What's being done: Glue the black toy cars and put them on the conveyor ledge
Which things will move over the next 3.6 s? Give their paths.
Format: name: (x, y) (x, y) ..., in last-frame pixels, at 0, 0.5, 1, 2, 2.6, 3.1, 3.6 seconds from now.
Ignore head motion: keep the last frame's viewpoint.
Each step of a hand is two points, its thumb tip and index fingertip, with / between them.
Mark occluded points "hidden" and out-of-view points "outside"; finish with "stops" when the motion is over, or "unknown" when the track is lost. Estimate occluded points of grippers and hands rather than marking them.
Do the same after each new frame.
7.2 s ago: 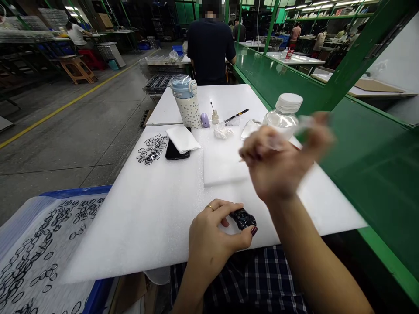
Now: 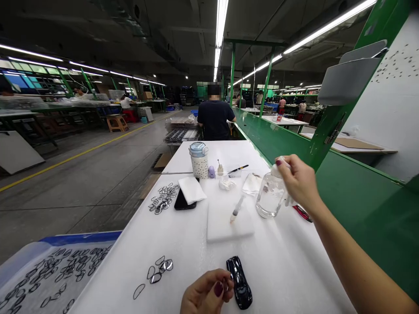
white wiping cloth: (285, 173) (270, 263) (237, 281) (259, 281) (258, 272) (269, 263) (288, 247)
right hand: (281, 161)/(286, 166) (256, 255)/(263, 261) (247, 290)/(236, 280) (257, 283)/(254, 286) (261, 283)/(256, 278) (278, 271)/(270, 253) (261, 305)/(247, 285)

